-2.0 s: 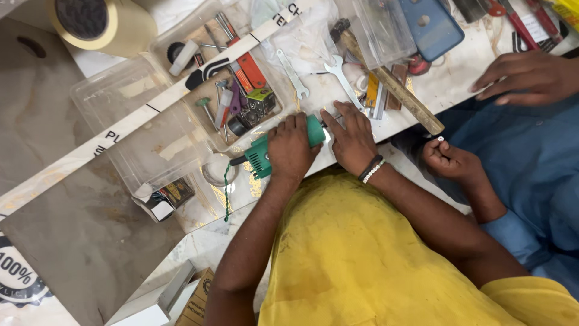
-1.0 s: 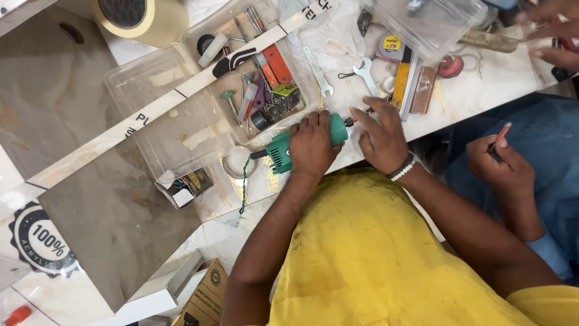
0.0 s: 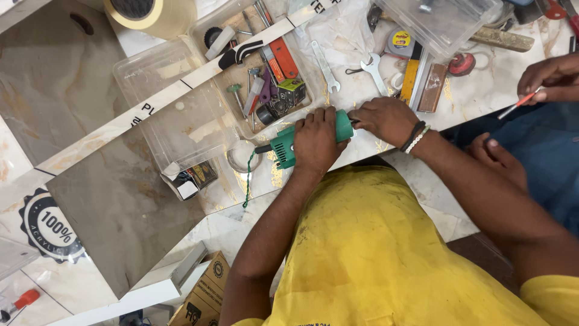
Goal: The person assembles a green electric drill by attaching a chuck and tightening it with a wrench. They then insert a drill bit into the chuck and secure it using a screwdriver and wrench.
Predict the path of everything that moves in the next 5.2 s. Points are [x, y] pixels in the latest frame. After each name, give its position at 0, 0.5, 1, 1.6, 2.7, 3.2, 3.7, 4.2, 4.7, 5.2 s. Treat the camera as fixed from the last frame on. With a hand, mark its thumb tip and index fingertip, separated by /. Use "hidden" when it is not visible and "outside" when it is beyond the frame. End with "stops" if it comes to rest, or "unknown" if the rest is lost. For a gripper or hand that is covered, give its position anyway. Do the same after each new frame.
orange and steel drill bit: [374, 110] [381, 105] [344, 144] [377, 124] [388, 123] hidden hidden hidden hidden hidden
orange and steel drill bit: [521, 102] [521, 102] [521, 102] [521, 102] [521, 102] [521, 102] [521, 102] [540, 90] [419, 107] [424, 111]
small black chuck nut: [356, 120] [374, 105] [333, 143] [347, 133] [332, 134] [323, 129] [327, 115] [341, 116] [356, 118] [372, 120]
left hand: [346, 141]/[331, 112] [351, 142]/[333, 109] [334, 148]/[329, 137] [341, 134]/[351, 125] [327, 143]/[331, 126] [342, 135]/[334, 120] [340, 119]/[333, 104] [358, 91]/[354, 83] [374, 107]/[368, 87] [373, 129]/[374, 113]
right hand: [356, 128]/[353, 115] [372, 116]/[366, 101] [351, 151]/[344, 134] [367, 141]/[358, 127] [392, 122]/[391, 118] [364, 118]/[358, 114] [374, 111]/[374, 100] [474, 102]/[459, 97] [403, 113]/[409, 95] [402, 113]/[406, 100]

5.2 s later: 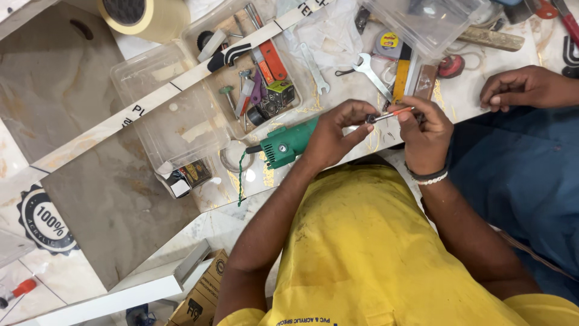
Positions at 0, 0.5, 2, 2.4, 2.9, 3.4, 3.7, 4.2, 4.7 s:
orange and steel drill bit: [394, 113] [361, 128] [370, 140] [369, 116] [356, 109] [357, 111] [353, 113] [355, 110] [356, 109]
small black chuck nut: [370, 119] [363, 126] [365, 143] [368, 116] [355, 110] [351, 114] [346, 116] stops
left hand: [372, 129]/[372, 112] [365, 135]/[362, 117] [364, 153]/[360, 136] [347, 137]/[336, 115] [340, 137]/[324, 105] [341, 137]/[325, 105] [342, 136]/[325, 104] [344, 137]/[327, 103] [347, 127]/[338, 105]
right hand: [401, 112]/[405, 99] [375, 125]/[375, 118] [371, 148]/[367, 126] [371, 116]/[368, 112] [358, 107]/[355, 106] [355, 109]/[355, 109] [349, 117]/[349, 111] [351, 119]/[352, 105] [365, 116]/[361, 98]

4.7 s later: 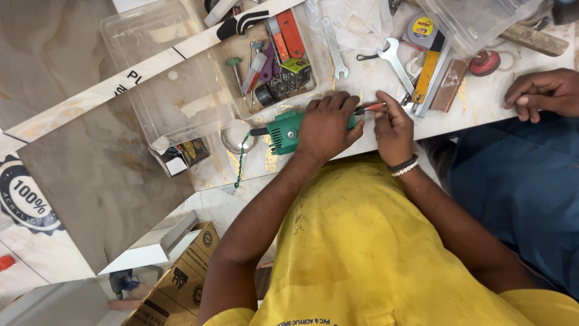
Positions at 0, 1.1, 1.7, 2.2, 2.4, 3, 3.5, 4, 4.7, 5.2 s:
orange and steel drill bit: [374, 107] [370, 110] [368, 108] [370, 107] [366, 108] [362, 114] stops
slim silver wrench: [335, 49] [335, 49] [335, 49] [335, 49] [335, 49] [335, 49] [334, 56] [332, 65] [342, 89] [347, 93]
wide-jaw silver wrench: [399, 67] [399, 67] [399, 67] [399, 67] [399, 67] [399, 67] [390, 65] [420, 75] [397, 125] [394, 113]
left hand: [361, 125]/[355, 100] [363, 122]/[358, 99] [357, 119]/[354, 101] [357, 122]/[352, 104] [359, 119]/[351, 106] [354, 97]/[343, 85] [334, 25]/[329, 14] [343, 72]/[335, 67] [335, 76]/[340, 77] [352, 96]/[351, 96]
right hand: [379, 114]/[378, 94] [371, 123]/[370, 95] [365, 115]/[366, 94] [364, 106]/[363, 103] [369, 103]/[362, 104] [382, 99]/[388, 75] [388, 85]/[397, 65] [405, 89]/[412, 91] [401, 128]/[402, 119] [416, 108]/[421, 105]

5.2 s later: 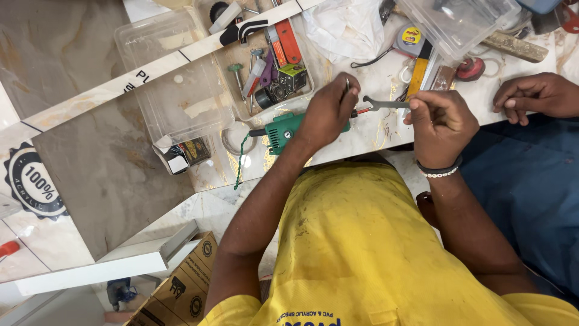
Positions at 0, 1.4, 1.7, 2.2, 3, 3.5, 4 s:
green electric drill: [304, 128] [303, 117] [300, 118] [302, 131] [312, 109] [311, 115] [311, 114]
orange and steel drill bit: [363, 110] [363, 98] [363, 99] [367, 95] [374, 89] hidden hidden
small black chuck nut: [354, 113] [353, 101] hidden hidden [362, 92] hidden hidden
slim silver wrench: [347, 87] [342, 87] [342, 92] [345, 84] [349, 72] [362, 93] [356, 83]
wide-jaw silver wrench: [394, 104] [367, 120] [367, 100] [366, 84] [372, 105] [368, 79] [379, 102]
left hand: [353, 90]/[352, 90] [352, 88]/[348, 71] [355, 95]/[351, 84] [361, 125]/[359, 112] [360, 71]/[353, 72] [368, 98]/[361, 91] [365, 86]/[359, 81]
right hand: [415, 98]/[420, 96] [379, 131]/[383, 129] [375, 98]/[378, 99] [395, 26]/[383, 19] [417, 145]/[387, 135] [387, 20]/[378, 37] [441, 112]/[414, 119]

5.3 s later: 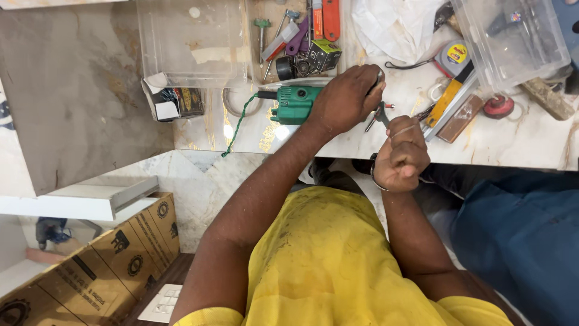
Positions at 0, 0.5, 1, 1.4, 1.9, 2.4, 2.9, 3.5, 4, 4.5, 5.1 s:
slim silver wrench: [377, 81] [377, 66] [375, 81] [374, 77] [376, 74] [377, 81] [376, 77] [380, 81] [377, 80] [382, 77] [384, 83]
wide-jaw silver wrench: [385, 120] [374, 112] [381, 106] [385, 102] [367, 112] [395, 69] [395, 83] [395, 103] [392, 102] [390, 102] [432, 72]
right hand: [410, 171]/[396, 163] [399, 161]/[389, 156] [424, 34]/[408, 56] [463, 87]/[424, 102] [382, 146]/[362, 141] [447, 13]/[420, 36] [401, 118]/[383, 121] [451, 98]/[420, 100] [411, 87]/[394, 94] [442, 104]/[414, 102] [495, 23]/[466, 29]

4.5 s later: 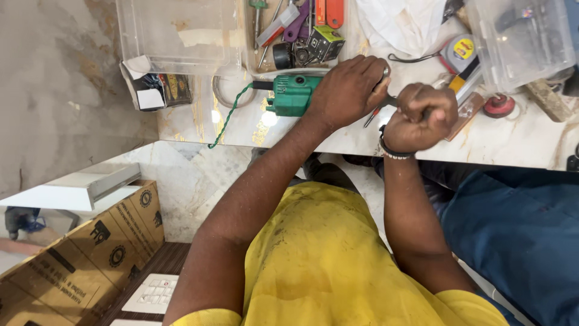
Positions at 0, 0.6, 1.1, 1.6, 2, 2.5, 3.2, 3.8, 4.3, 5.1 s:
green electric drill: [310, 96] [313, 99] [318, 99] [320, 103] [319, 101] [307, 97] [309, 99] [314, 97] [311, 95] [314, 116]
slim silver wrench: [384, 75] [386, 82] [388, 87] [385, 92] [386, 82] [382, 71] [384, 72] [385, 76] [383, 76] [379, 76]
wide-jaw silver wrench: [392, 101] [436, 72] [429, 90] [422, 109] [415, 125] [374, 116] hidden hidden hidden hidden
left hand: [388, 84]/[379, 73] [388, 90]/[381, 79] [392, 96]/[386, 84] [391, 98]/[386, 88] [391, 90]/[384, 80] [385, 81]/[377, 71] [387, 85]/[378, 70] [390, 85]/[389, 64] [392, 54]/[392, 58] [404, 67]/[386, 76]
right hand: [446, 106]/[417, 103] [504, 25]/[473, 30] [374, 126]/[389, 98] [373, 132]/[386, 100] [477, 159]/[429, 144] [391, 158]/[372, 139] [418, 17]/[402, 20] [421, 8]/[396, 10] outside/[414, 1] [397, 11]/[395, 22]

